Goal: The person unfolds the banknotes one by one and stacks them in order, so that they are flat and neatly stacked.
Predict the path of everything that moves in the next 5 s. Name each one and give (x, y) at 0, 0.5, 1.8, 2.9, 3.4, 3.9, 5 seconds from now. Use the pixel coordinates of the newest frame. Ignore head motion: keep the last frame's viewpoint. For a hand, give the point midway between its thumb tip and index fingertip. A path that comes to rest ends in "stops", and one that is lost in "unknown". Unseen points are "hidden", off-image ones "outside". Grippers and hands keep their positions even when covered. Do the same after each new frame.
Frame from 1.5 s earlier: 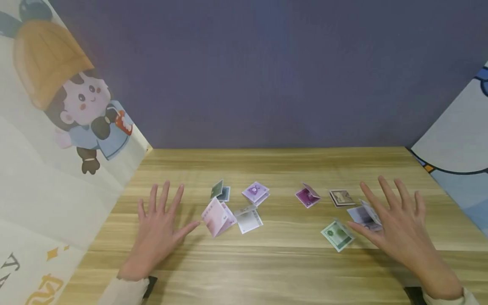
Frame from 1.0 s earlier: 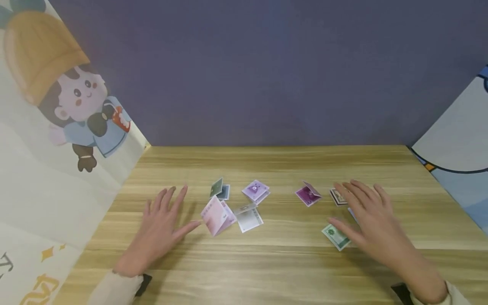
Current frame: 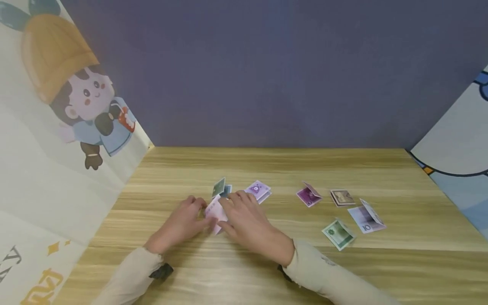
pink 100 banknote: (216, 214) (213, 219) (226, 208) (274, 215) (284, 222) (287, 223) (292, 230)
left hand: (210, 216) (212, 220) (216, 206) (263, 222) (273, 220) (275, 216) (271, 224)
right hand: (221, 213) (219, 213) (225, 199) (290, 221) (299, 227) (298, 226) (302, 218)

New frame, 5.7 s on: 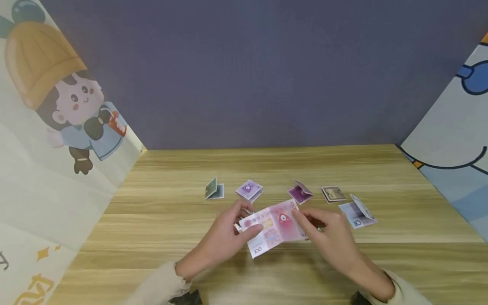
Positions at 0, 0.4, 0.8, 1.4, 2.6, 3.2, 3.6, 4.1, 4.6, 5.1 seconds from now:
pink 100 banknote: (273, 227) (275, 235) (275, 254) (278, 255) stops
left hand: (260, 220) (255, 232) (254, 245) (254, 247) (250, 252) (253, 249) (254, 248) (256, 242) (268, 241) (271, 256)
right hand: (297, 217) (303, 230) (304, 253) (307, 253) (309, 257) (309, 250) (317, 235) (356, 195) (359, 200) (359, 205)

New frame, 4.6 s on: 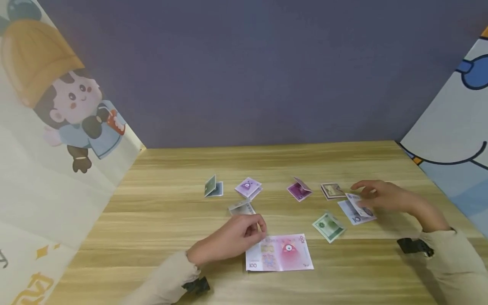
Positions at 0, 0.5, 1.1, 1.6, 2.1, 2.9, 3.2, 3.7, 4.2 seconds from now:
blue 10 banknote: (357, 208) (354, 209) (356, 205) (345, 197) (297, 208) (272, 227) (273, 224) (270, 227) (273, 235)
left hand: (267, 238) (270, 253) (271, 253) (269, 240) (265, 211) (261, 223) (261, 222) (260, 223) (254, 231)
right hand: (358, 197) (359, 202) (358, 200) (351, 192) (301, 203) (278, 213) (273, 209) (270, 213) (284, 225)

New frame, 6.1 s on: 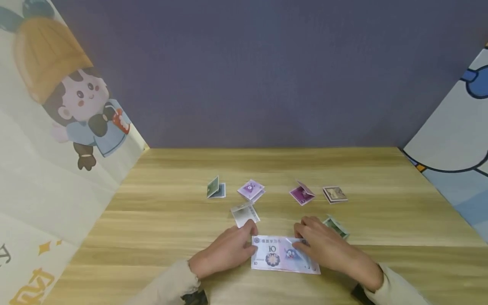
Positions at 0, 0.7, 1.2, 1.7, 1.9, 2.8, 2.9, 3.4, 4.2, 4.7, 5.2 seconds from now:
light purple 5 banknote: (252, 191) (252, 191) (252, 191) (252, 191) (252, 191) (252, 191) (252, 190) (251, 193) (250, 183) (249, 180) (264, 197)
left hand: (258, 244) (262, 245) (271, 265) (266, 247) (252, 221) (244, 186) (246, 187) (249, 197) (247, 187) (246, 185) (260, 200)
right hand: (299, 247) (298, 246) (296, 248) (295, 231) (291, 218) (260, 184) (258, 187) (258, 194) (262, 172) (268, 173) (274, 190)

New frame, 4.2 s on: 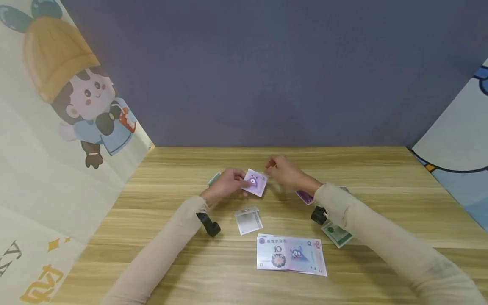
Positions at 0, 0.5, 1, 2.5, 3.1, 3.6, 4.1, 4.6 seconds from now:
light purple 5 banknote: (255, 182) (255, 179) (269, 197) (275, 222) (285, 245) (290, 261) (292, 258) (290, 249)
left hand: (252, 186) (251, 184) (265, 200) (271, 217) (278, 234) (281, 257) (283, 266) (286, 257)
right hand: (267, 171) (273, 173) (279, 190) (297, 218) (311, 243) (316, 256) (314, 253) (299, 254)

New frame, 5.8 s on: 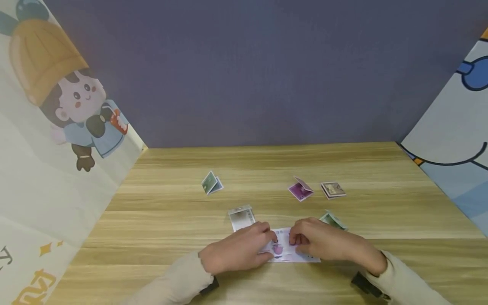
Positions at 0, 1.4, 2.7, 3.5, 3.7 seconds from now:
left hand: (276, 253) (252, 201) (292, 216) (295, 224) (298, 218)
right hand: (296, 251) (329, 207) (329, 213) stops

